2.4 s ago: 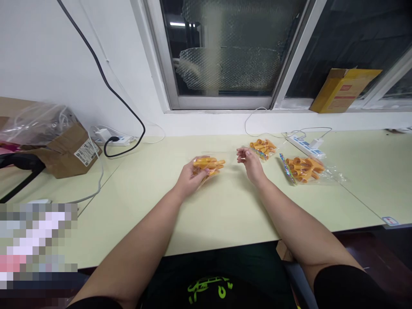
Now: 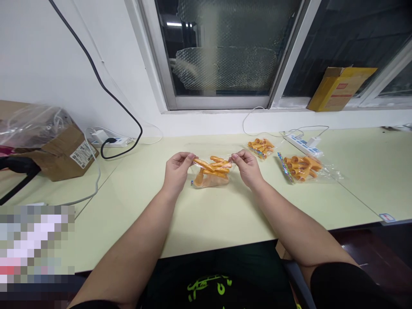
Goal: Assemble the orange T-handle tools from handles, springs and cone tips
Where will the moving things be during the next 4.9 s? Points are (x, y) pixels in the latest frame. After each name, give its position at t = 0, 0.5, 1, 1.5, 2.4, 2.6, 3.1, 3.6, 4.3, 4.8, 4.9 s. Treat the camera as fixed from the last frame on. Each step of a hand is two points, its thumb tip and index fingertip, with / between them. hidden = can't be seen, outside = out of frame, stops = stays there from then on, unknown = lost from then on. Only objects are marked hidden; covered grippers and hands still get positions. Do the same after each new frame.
clear plastic bag with colorful header: (211, 173) (213, 174) (218, 188) (220, 175) (213, 184) (209, 190) (222, 157) (230, 148) (242, 137) stops
bunch of orange T-handle tools: (211, 173) (213, 172) (217, 189) (220, 171) (211, 185) (208, 191) (222, 156) (231, 148) (243, 137) stops
left hand: (194, 154)/(194, 157) (196, 156)/(194, 164) (198, 158)/(201, 165) (215, 176)/(213, 164) (204, 163)/(204, 168) (208, 167)/(207, 171) (192, 166)/(191, 164) (199, 175)/(201, 173) (193, 208)/(198, 197) (167, 238)/(170, 216) (168, 232)/(171, 212)
right hand: (233, 155)/(235, 160) (222, 177)/(218, 163) (231, 157)/(228, 168) (236, 152)/(236, 161) (229, 167)/(221, 167) (219, 175)/(217, 180) (235, 153)/(234, 149) unknown

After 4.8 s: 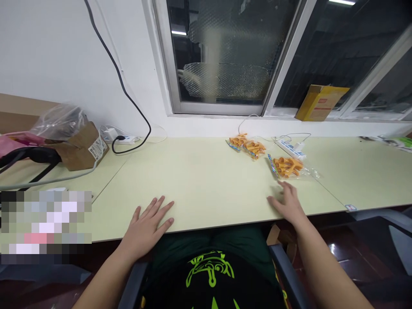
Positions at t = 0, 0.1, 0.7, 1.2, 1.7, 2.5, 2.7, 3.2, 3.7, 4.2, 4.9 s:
clear plastic bag with colorful header: (288, 167) (288, 167) (275, 165) (212, 171) (209, 163) (218, 155) (219, 155) (221, 157) (225, 152) (234, 150) (222, 159)
bunch of orange T-handle tools: (287, 166) (287, 166) (275, 165) (212, 171) (207, 164) (213, 157) (214, 159) (212, 162) (214, 163) (215, 167) (208, 169)
left hand: (171, 219)/(174, 203) (173, 215)/(174, 200) (179, 187)/(178, 179) (200, 164)/(204, 160) (201, 169)/(202, 161) (206, 179)/(200, 158) (206, 178)/(199, 160) (198, 169)/(196, 164) (200, 171)/(198, 166) (201, 170)/(201, 165) (209, 186)/(210, 168)
right hand: (272, 195)/(279, 182) (277, 186)/(292, 174) (265, 176)/(269, 167) (227, 171)/(220, 169) (218, 160)/(220, 163) (224, 142)/(222, 143) (225, 143)/(224, 144) (228, 145)/(226, 142) (234, 141)/(232, 138) (241, 141)/(240, 139) (223, 151)/(222, 149)

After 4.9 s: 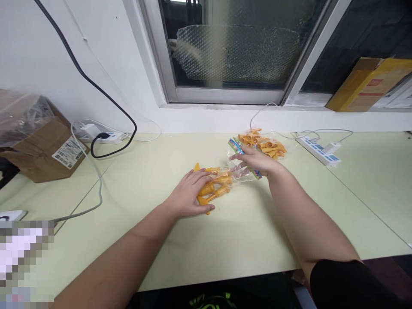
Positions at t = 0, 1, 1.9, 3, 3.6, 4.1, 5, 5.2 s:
clear plastic bag with colorful header: (232, 173) (262, 162) (210, 165) (205, 170) (201, 166) (205, 171) (211, 172) (213, 157)
bunch of orange T-handle tools: (212, 186) (204, 182) (204, 188) stops
left hand: (214, 209)/(215, 181) (205, 197)/(207, 176) (187, 167)/(178, 157) (185, 168)/(176, 156) (181, 165)/(169, 158) (196, 177)/(170, 151) (194, 175)/(191, 163) (192, 174)/(187, 160)
right hand: (233, 159)/(232, 155) (276, 144)/(273, 142) (231, 156)/(232, 151) (222, 165)/(228, 162) (225, 159)/(231, 159) (221, 166)/(222, 162) (229, 148)/(234, 153) (238, 138)/(243, 146)

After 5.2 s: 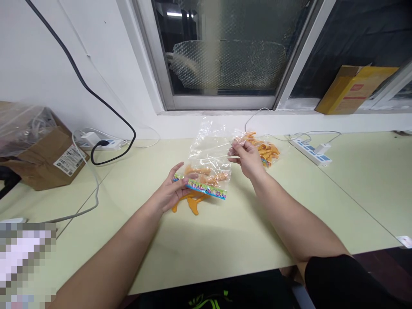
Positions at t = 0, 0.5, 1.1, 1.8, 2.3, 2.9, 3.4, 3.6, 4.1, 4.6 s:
clear plastic bag with colorful header: (209, 160) (203, 155) (202, 152) (204, 173) (205, 177) (208, 173) (212, 170) (212, 171) (210, 171) (211, 167)
left hand: (189, 176)/(184, 164) (195, 180)/(191, 173) (172, 169)/(175, 162) (185, 172)/(186, 170) (190, 177)/(188, 170) (194, 181)/(192, 167) (193, 181)/(193, 170) (190, 177)/(188, 167) (186, 173)/(183, 169) (188, 174)/(185, 172)
right hand: (231, 141)/(236, 148) (229, 144)/(234, 152) (222, 151)/(224, 156) (222, 160)/(228, 152) (220, 163)/(223, 157) (223, 160)/(221, 157) (227, 157)/(225, 153) (228, 156)/(227, 151) (229, 155)/(232, 151) (234, 159)/(236, 147)

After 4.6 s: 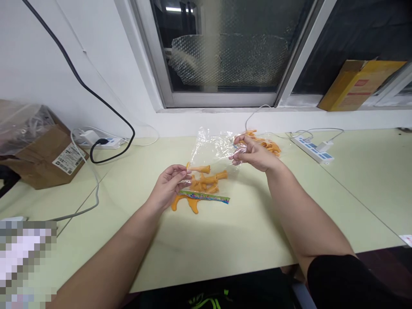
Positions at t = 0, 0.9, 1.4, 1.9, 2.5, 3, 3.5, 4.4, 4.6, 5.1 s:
clear plastic bag with colorful header: (251, 136) (251, 136) (251, 136) (251, 136) (251, 136) (251, 136) (251, 136) (242, 131) (242, 131) (231, 129)
clear plastic bag with colorful header: (211, 165) (226, 223) (220, 222) (230, 185) (209, 129) (207, 135) (203, 135) (197, 134) stops
bunch of orange T-handle tools: (251, 136) (251, 136) (251, 136) (251, 136) (251, 136) (251, 136) (251, 136) (245, 137) (245, 137) (232, 139)
left hand: (188, 172)/(185, 171) (200, 197)/(203, 185) (198, 190)/(200, 182) (189, 187)/(189, 184) (188, 162)/(185, 151) (194, 151)/(196, 142) (199, 150)/(201, 143) (191, 143)/(191, 137) (193, 145)/(194, 139) (215, 160)/(211, 153)
right hand: (235, 157)/(236, 145) (231, 176)/(222, 167) (229, 179)/(236, 181) (237, 148)/(242, 151) (229, 151)/(235, 140) (220, 156)/(216, 149) (209, 149)/(209, 142) (244, 145)/(253, 139) (245, 145)/(249, 142) (233, 152)/(234, 150)

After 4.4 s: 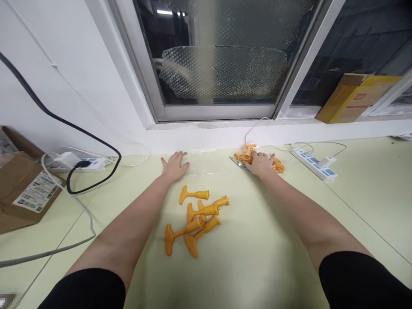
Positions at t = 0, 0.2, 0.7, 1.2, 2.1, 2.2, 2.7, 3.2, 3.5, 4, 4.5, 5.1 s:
clear plastic bag with colorful header: (246, 156) (245, 157) (234, 172) (208, 203) (206, 204) (205, 206) (205, 207) (205, 205) (205, 207) (207, 209) (204, 198) (188, 183)
bunch of orange T-handle tools: (247, 155) (246, 156) (235, 170) (212, 198) (209, 201) (209, 202) (209, 204) (209, 203) (211, 206) (214, 206) (220, 196) (241, 177)
left hand: (188, 162)/(188, 154) (189, 166)/(191, 158) (216, 190)/(211, 179) (200, 193)/(202, 183) (188, 194)/(197, 184) (190, 196)/(196, 181) (189, 194)/(196, 181) (190, 191)/(198, 190) (195, 193)/(198, 186) (197, 189)/(197, 183) (191, 186)/(191, 181) (166, 176)/(163, 178)
right hand: (244, 161)/(254, 153) (246, 161)/(249, 157) (235, 177)/(236, 173) (236, 196)/(238, 186) (231, 186)/(223, 184) (228, 190)/(220, 186) (231, 199)/(216, 178) (221, 197)/(213, 187) (217, 197)/(213, 187) (217, 196)/(215, 186) (224, 188)/(221, 177) (241, 172)/(240, 168)

